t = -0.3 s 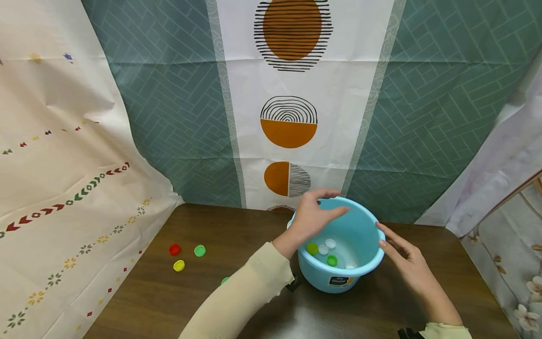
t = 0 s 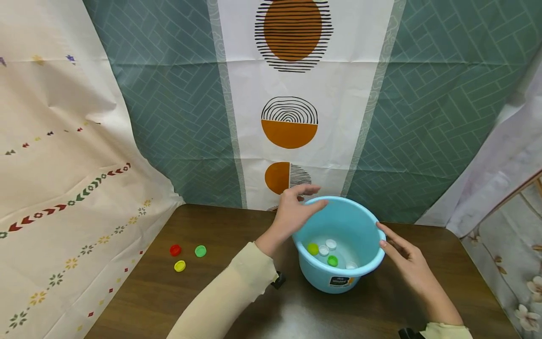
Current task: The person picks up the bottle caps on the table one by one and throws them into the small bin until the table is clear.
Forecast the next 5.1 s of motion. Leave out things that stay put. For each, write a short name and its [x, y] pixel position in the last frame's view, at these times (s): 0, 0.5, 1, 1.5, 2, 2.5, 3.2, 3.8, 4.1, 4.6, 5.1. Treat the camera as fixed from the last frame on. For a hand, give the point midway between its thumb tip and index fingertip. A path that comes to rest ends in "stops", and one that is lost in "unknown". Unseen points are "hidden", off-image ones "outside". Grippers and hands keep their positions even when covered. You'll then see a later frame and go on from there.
light green bottle cap: [227, 282] [227, 282] [227, 282] [227, 282] [227, 282] [229, 282] [234, 268] [240, 242] [240, 229] [237, 213] [249, 204]
left hand: [322, 195] [273, 193] [243, 218] [241, 255] [237, 281] [233, 283] [233, 273] [241, 243] [241, 230] [240, 213] [252, 205]

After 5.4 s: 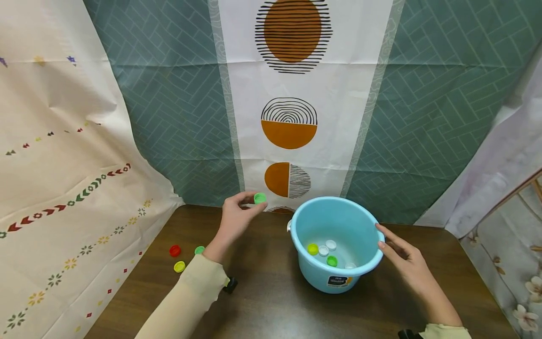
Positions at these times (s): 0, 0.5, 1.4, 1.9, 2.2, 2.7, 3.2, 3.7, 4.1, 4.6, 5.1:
light green bottle cap: [260, 198] [272, 192] [301, 188] [319, 195] [330, 200] [340, 205] [346, 205] [344, 254] stops
left hand: [260, 200] [273, 194] [302, 190] [320, 197] [332, 202] [342, 206] [348, 207] [349, 206] [347, 205] [334, 202] [286, 193]

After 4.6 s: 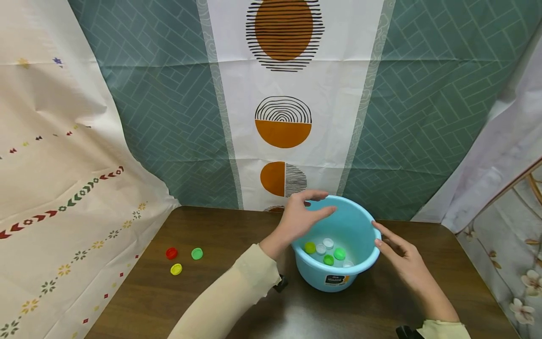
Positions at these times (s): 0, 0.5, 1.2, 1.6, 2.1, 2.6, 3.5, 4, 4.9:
light green bottle cap: [196, 253] [196, 253] [196, 253] [196, 253] [196, 253] [196, 253] [200, 255] [208, 250] [225, 226]
left hand: [329, 201] [280, 193] [220, 215] [211, 235] [208, 254] [204, 258] [199, 257] [207, 251] [225, 226]

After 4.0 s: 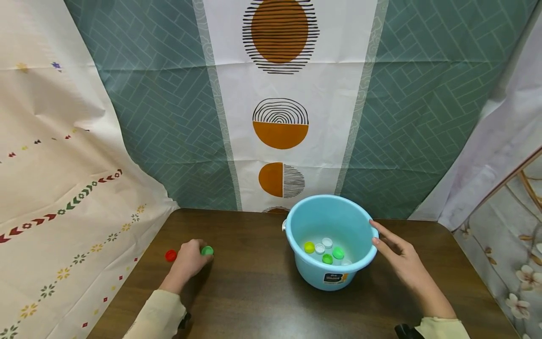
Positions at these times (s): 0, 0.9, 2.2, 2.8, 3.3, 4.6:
light green bottle cap: [207, 250] [223, 226] [249, 207] [266, 202] [283, 200] [327, 202]
left hand: [206, 253] [223, 227] [250, 208] [268, 204] [284, 201] [329, 204]

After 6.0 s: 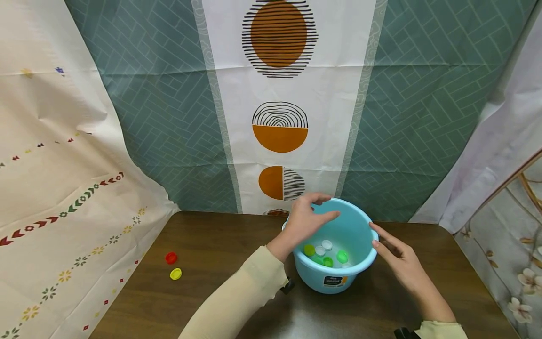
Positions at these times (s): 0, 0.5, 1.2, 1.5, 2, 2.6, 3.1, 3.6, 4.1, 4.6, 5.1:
red bottle cap: [171, 258] [171, 258] [171, 258] [171, 258] [171, 258] [171, 258] [172, 257] [174, 255] [176, 249] [187, 238] [202, 229]
left hand: [333, 206] [305, 199] [233, 212] [199, 222] [161, 247] [166, 257] [170, 258] [171, 259] [178, 250] [189, 237] [202, 229]

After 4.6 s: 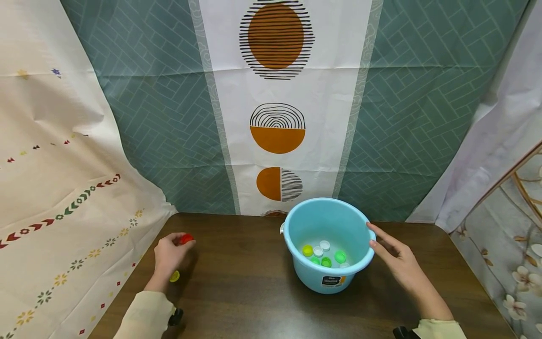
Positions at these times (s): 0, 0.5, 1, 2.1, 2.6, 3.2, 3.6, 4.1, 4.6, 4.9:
red bottle cap: [185, 239] [200, 230] [214, 223] [253, 205] [275, 202] [300, 205] [318, 207] [335, 211] [340, 227] hidden
left hand: [187, 238] [200, 230] [214, 224] [255, 205] [276, 201] [303, 205] [320, 208] [337, 213] [344, 214] [344, 213]

